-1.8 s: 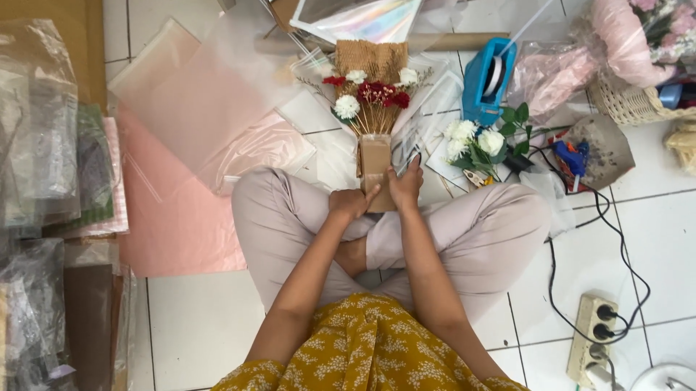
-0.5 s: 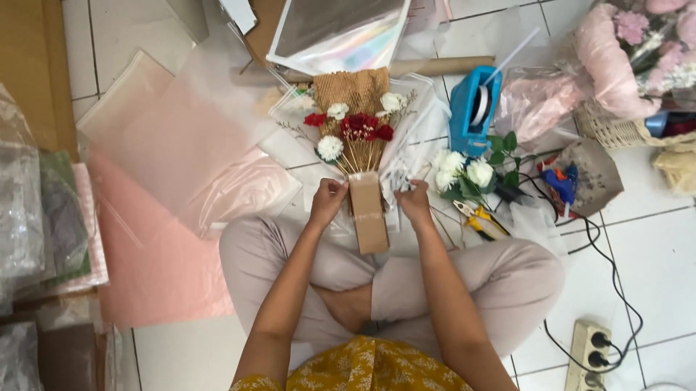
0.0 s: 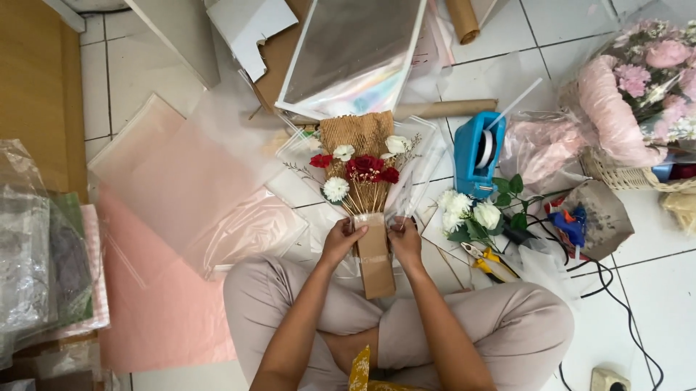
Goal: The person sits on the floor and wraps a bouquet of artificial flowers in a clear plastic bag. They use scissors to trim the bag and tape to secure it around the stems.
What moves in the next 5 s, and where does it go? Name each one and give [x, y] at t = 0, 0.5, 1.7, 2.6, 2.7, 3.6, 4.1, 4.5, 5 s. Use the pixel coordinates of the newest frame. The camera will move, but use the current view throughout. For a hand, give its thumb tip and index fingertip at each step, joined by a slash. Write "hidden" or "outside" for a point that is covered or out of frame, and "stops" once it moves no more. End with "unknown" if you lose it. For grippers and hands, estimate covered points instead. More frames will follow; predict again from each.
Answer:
red and white flower bouquet on brown cardboard: [367, 191] [366, 199] [356, 202] stops
small clear plastic wrapping sheet: [413, 187] [412, 191] [406, 197] [407, 199] [407, 199] [401, 195] stops
left hand: [371, 227]/[352, 221] [369, 232]/[353, 227] [363, 228]/[361, 232] [363, 228]/[356, 232] stops
right hand: [390, 231]/[395, 220] [389, 234]/[399, 220] [386, 232]/[384, 224] [384, 232]/[387, 232] [386, 231]/[389, 233] [383, 231]/[378, 228] [379, 223]/[384, 221] [385, 220]/[396, 205] [384, 227]/[395, 213]

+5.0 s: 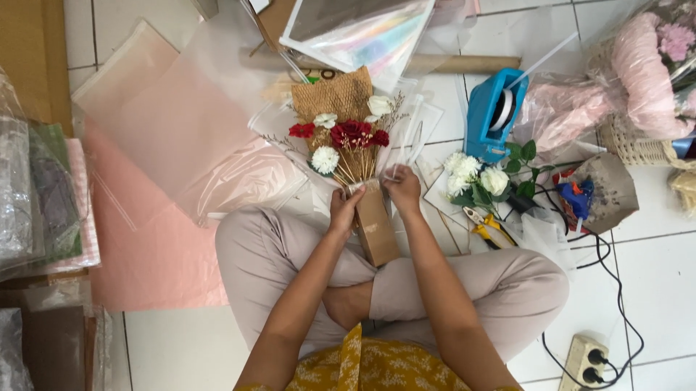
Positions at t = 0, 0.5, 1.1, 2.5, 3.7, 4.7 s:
red and white flower bouquet on brown cardboard: [356, 155] [355, 157] [278, 152] stops
small clear plastic wrapping sheet: [407, 143] [401, 149] [400, 148] [374, 172] stops
left hand: [365, 186]/[351, 189] [365, 186]/[349, 189] [303, 176]/[286, 185] [359, 189]/[361, 187] [369, 186]/[372, 187] [375, 188]/[374, 183]
right hand: [383, 182]/[396, 167] [383, 183]/[381, 180] [407, 180]/[404, 174] [375, 200]/[357, 179] [379, 195]/[381, 194] [385, 188]/[382, 184]

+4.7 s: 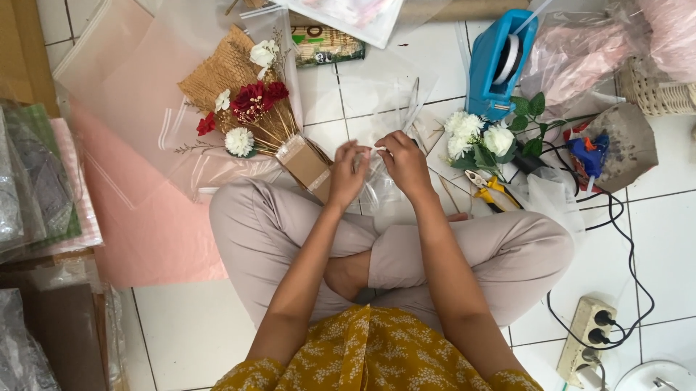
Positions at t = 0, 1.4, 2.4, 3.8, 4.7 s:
left hand: [369, 154]/[369, 149] [363, 163]/[369, 133] [349, 140]/[357, 119] [352, 143]/[359, 118] [350, 159]/[360, 116]
right hand: [381, 153]/[377, 148] [392, 169]/[395, 139] [359, 174]/[354, 151] [354, 173]/[355, 151] [359, 158]/[351, 139]

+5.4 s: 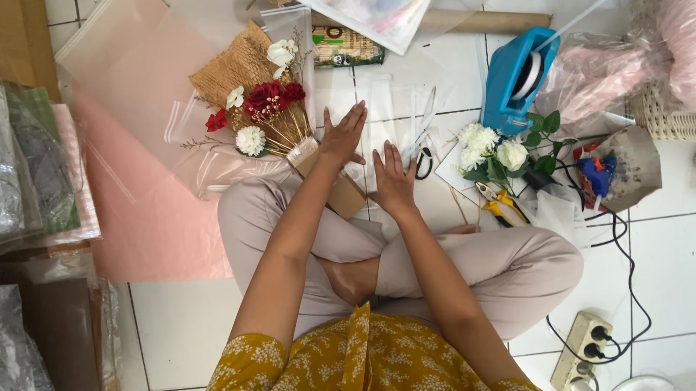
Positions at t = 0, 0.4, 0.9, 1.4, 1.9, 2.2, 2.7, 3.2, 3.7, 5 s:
left hand: [363, 164]/[366, 112] [365, 165]/[366, 117] [366, 163]/[366, 117] [363, 158]/[367, 120] [375, 123]/[369, 129] [370, 125]/[365, 130] [371, 130]/[366, 132] [371, 131]/[366, 105] [372, 131]/[372, 106] [365, 132]/[371, 107]
right hand: [368, 194]/[374, 152] [380, 171]/[379, 161] [386, 157]/[384, 155] [389, 156]/[389, 155] [382, 163]/[381, 160] [379, 156]/[385, 136] [382, 159]/[381, 134] [387, 163]/[382, 137] [388, 164]/[381, 137] [372, 163]/[366, 142]

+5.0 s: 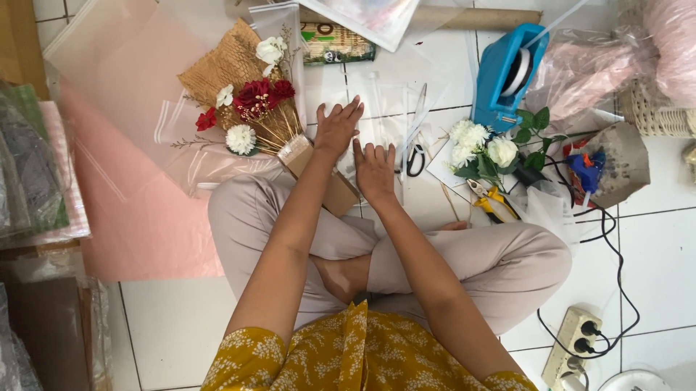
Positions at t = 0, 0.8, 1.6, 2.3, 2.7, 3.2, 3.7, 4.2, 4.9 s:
red and white flower bouquet on brown cardboard: [271, 121] [271, 121] [279, 121] [368, 100] [365, 103] [361, 111] stops
small clear plastic wrapping sheet: [378, 127] [379, 138] [394, 132] [422, 109] [418, 110] stops
left hand: [356, 131]/[362, 107] [322, 149]/[303, 131] [310, 160]/[282, 171] [368, 137]/[354, 138] [365, 141]/[352, 142] [361, 147]/[349, 148] [364, 150]/[351, 149] [369, 152]/[353, 149] [370, 152]/[354, 150]
right hand: [362, 163]/[356, 142] [376, 180]/[391, 160] [402, 159]/[410, 146] [388, 145]/[391, 148] [391, 144]/[389, 143] [386, 148]/[387, 150] [391, 146]/[389, 152] [389, 151]/[390, 149] [391, 146]/[391, 142]

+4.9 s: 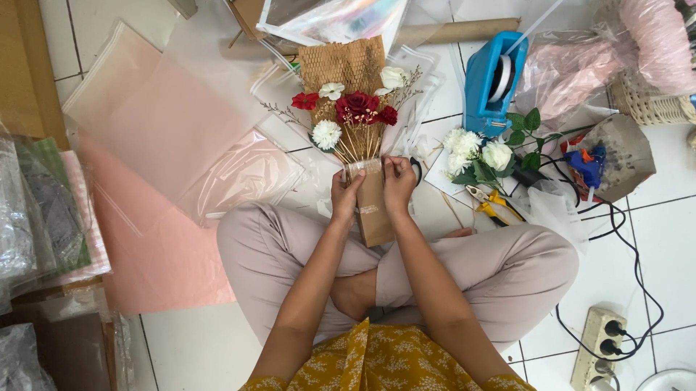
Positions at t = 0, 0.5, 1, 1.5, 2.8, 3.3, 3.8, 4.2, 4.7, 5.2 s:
left hand: [367, 168]/[353, 168] [364, 169]/[350, 168] [365, 168]/[349, 166] [366, 168]/[351, 167] [364, 170]/[351, 167] [362, 172]/[339, 171] [363, 180]/[377, 168] stops
right hand: [388, 160]/[387, 157] [387, 166]/[389, 163] [385, 165]/[386, 162] [384, 161]/[383, 158] [371, 173]/[384, 161] [368, 172]/[379, 161] [375, 174]/[378, 162] [376, 178]/[376, 164] [386, 178]/[381, 171] [389, 172]/[391, 163]

